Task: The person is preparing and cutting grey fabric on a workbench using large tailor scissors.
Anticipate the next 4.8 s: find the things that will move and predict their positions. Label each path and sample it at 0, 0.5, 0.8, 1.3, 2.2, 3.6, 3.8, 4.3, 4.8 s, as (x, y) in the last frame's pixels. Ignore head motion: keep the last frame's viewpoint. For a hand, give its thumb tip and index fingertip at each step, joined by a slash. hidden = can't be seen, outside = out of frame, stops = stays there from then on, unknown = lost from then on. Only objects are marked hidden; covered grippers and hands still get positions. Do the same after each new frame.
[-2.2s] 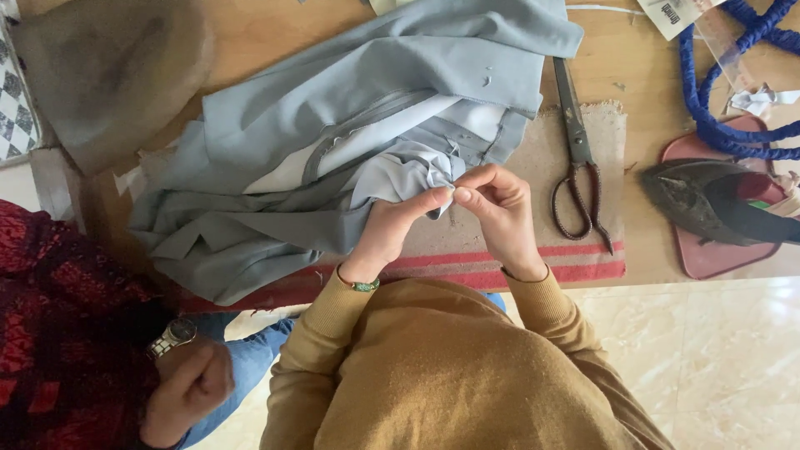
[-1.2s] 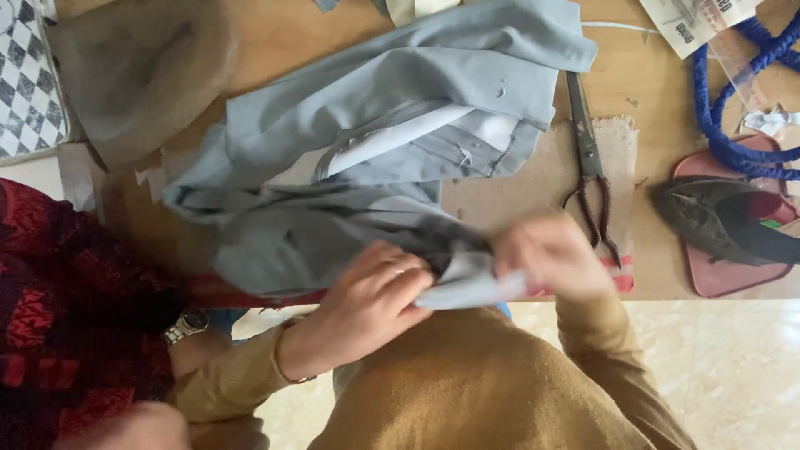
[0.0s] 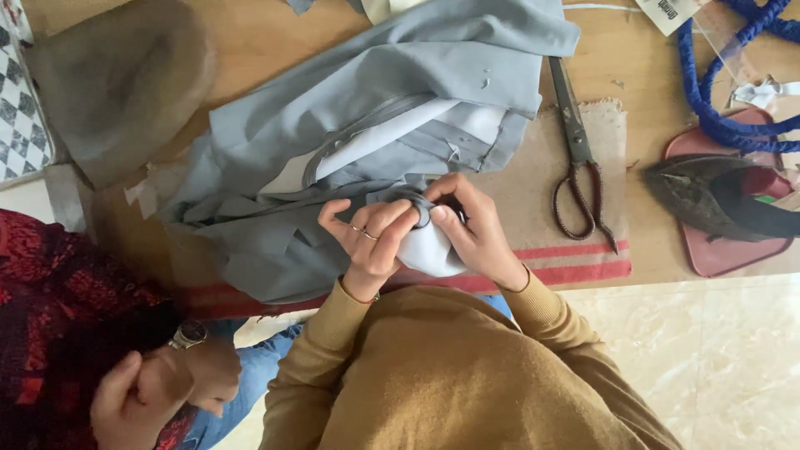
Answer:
left hand: (399, 217)/(421, 210) (403, 205)/(418, 203) (416, 212)/(425, 211) (428, 212)/(431, 211) (444, 216)/(460, 203) (421, 159)/(421, 168) (407, 153)/(415, 156) (433, 179)/(433, 137) (441, 176)/(451, 138)
right hand: (437, 203)/(426, 196) (438, 216)/(423, 207) (437, 214)/(434, 217) (452, 214)/(446, 220) (464, 205)/(461, 200) (453, 254)/(452, 183) (479, 200)/(508, 168) (490, 174)/(453, 166) (457, 167)/(452, 151)

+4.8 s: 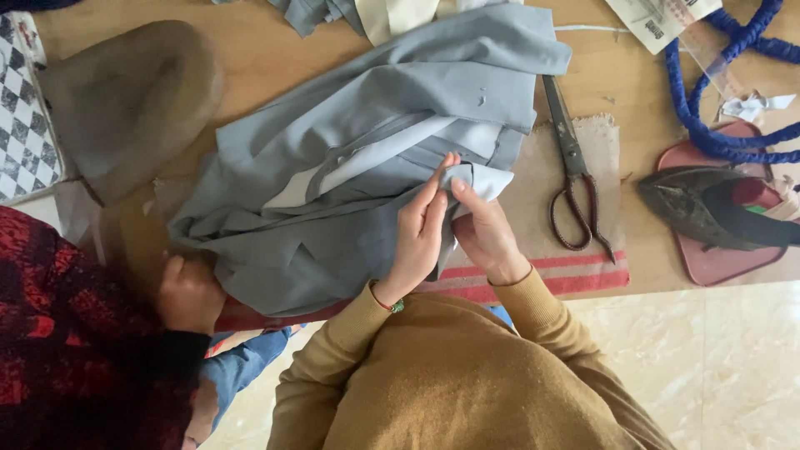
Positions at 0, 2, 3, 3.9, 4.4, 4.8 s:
grey fabric garment: (359, 172) (410, 153) (368, 177) (359, 179) (361, 176) (362, 173)
left hand: (440, 190)/(450, 154) (420, 166)/(418, 168) (463, 173)/(464, 160) (436, 183)/(436, 143) (428, 189)/(429, 173) (418, 198)/(418, 170)
right hand: (456, 181)/(450, 165) (778, 239)/outside (477, 184)/(482, 154) (463, 195)/(467, 185) (440, 226)/(444, 221) (445, 247)/(440, 234)

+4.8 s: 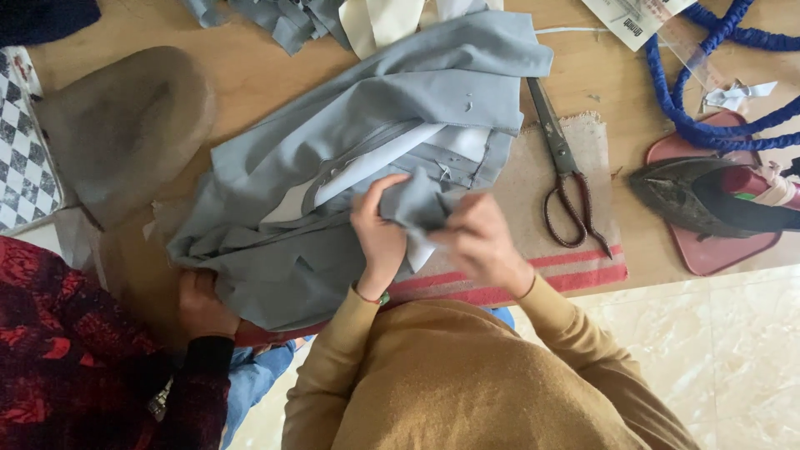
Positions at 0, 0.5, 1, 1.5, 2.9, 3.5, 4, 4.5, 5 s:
grey fabric garment: (352, 183) (356, 186) (361, 185) (358, 185) (374, 188) (376, 191) (367, 189) stops
left hand: (410, 203)/(408, 177) (441, 277)/(454, 242) (478, 165)/(470, 156) (472, 155)/(471, 155) (469, 155)/(475, 154) (435, 150)/(441, 166) (400, 148)/(422, 164) (492, 169)/(487, 164) (484, 162)/(482, 162)
right hand: (438, 250)/(432, 238) (493, 96)/(511, 110) (481, 162)/(487, 152) (475, 159)/(479, 157) (521, 162)/(513, 170) (508, 163)/(512, 167) (502, 165)/(503, 173) (493, 174)/(493, 173) (501, 166)/(499, 169)

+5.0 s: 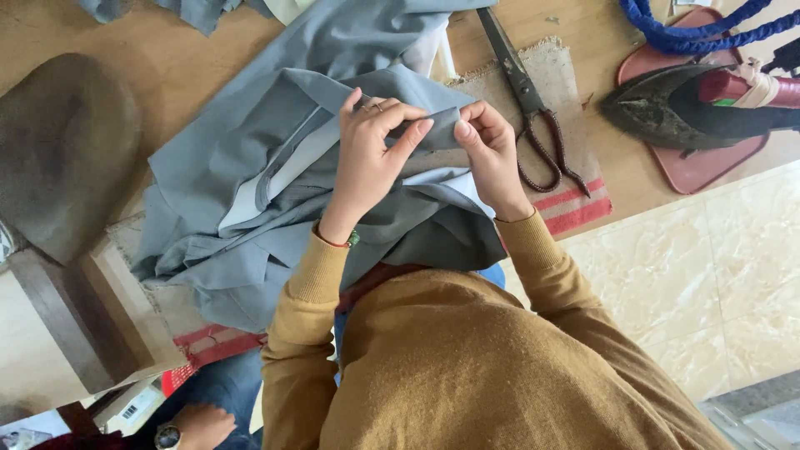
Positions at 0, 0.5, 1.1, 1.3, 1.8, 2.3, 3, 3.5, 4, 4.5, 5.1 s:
grey fabric garment: (315, 175) (335, 183) (343, 190) (344, 186) (325, 178) (325, 177) (319, 179) (315, 184) (331, 196) (322, 167) (306, 183)
left hand: (431, 120)/(430, 120) (391, 125)/(385, 135) (391, 120)/(388, 127) (388, 112)/(385, 114) (403, 151)/(398, 130) (420, 120)/(394, 163) (397, 137)/(369, 115) (405, 176)/(411, 167) (407, 324)/(412, 294) (351, 313)/(335, 313) (304, 151)/(320, 155)
right hand: (457, 119)/(456, 123) (474, 104)/(467, 104) (447, 109)/(457, 103) (449, 110)/(456, 102) (483, 81)/(475, 62) (488, 74)/(483, 55) (461, 115)/(473, 90) (421, 185)/(429, 142) (372, 204)/(303, 187) (397, 208)/(390, 208) (373, 254)/(383, 237)

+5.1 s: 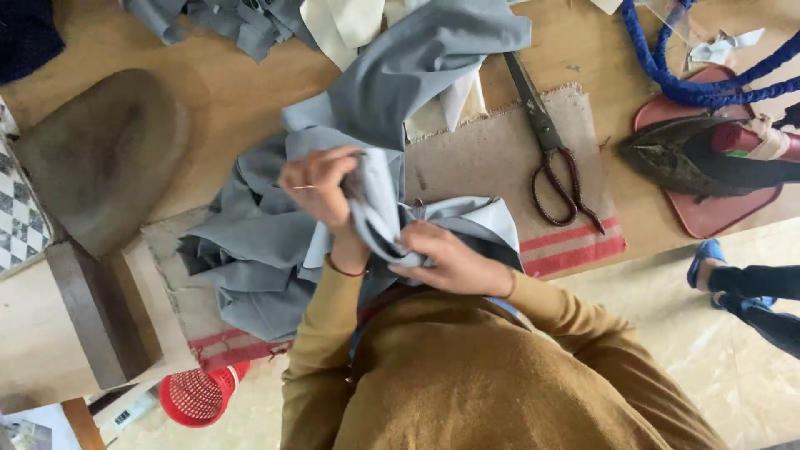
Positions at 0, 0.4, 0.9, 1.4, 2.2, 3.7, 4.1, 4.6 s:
grey fabric garment: (338, 194) (332, 198) (328, 202) (330, 203) (327, 204) (332, 209) (324, 230) (325, 239)
left hand: (340, 165)/(352, 169) (412, 188)/(416, 201) (433, 184)/(429, 172) (404, 189)/(415, 197) (422, 194)/(419, 202) (440, 207)/(419, 218) (435, 234)/(420, 242) (420, 243)/(412, 264)
right hand: (393, 265)/(403, 250) (432, 186)/(432, 183) (465, 164)/(453, 179) (455, 190)/(457, 180) (464, 185)/(460, 189) (468, 180)/(463, 187) (450, 238)/(458, 223) (447, 260)/(451, 254)

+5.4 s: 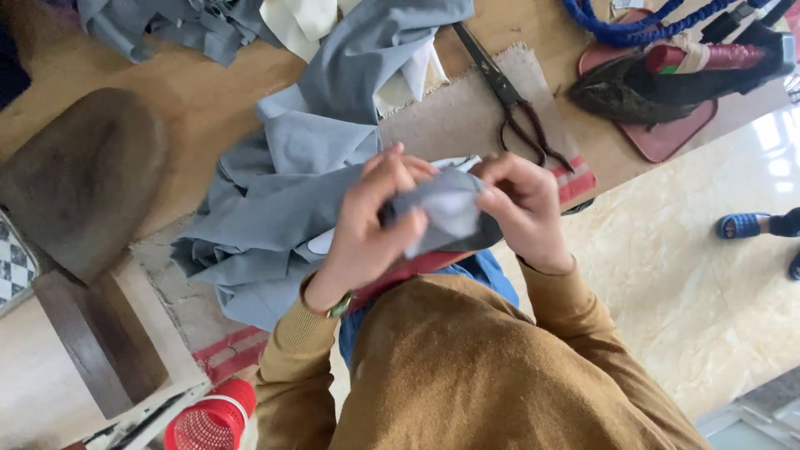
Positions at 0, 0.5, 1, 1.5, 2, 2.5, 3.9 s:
grey fabric garment: (319, 188) (335, 177) (334, 166) (331, 166) stops
large tailor scissors: (508, 95) (508, 95) (505, 95) (587, 166) (521, 195) (515, 190) (518, 183)
left hand: (429, 208)/(405, 206) (448, 150)/(443, 148) (451, 142)/(446, 145) (452, 138)/(446, 142) (428, 118)/(425, 131) (418, 122)/(417, 122) (425, 136)/(422, 128)
right hand: (474, 192)/(478, 190) (455, 134)/(452, 148) (528, 154)/(539, 119) (555, 209)/(557, 178) (512, 241)/(534, 180) (502, 227)/(528, 171) (509, 214)/(531, 162)

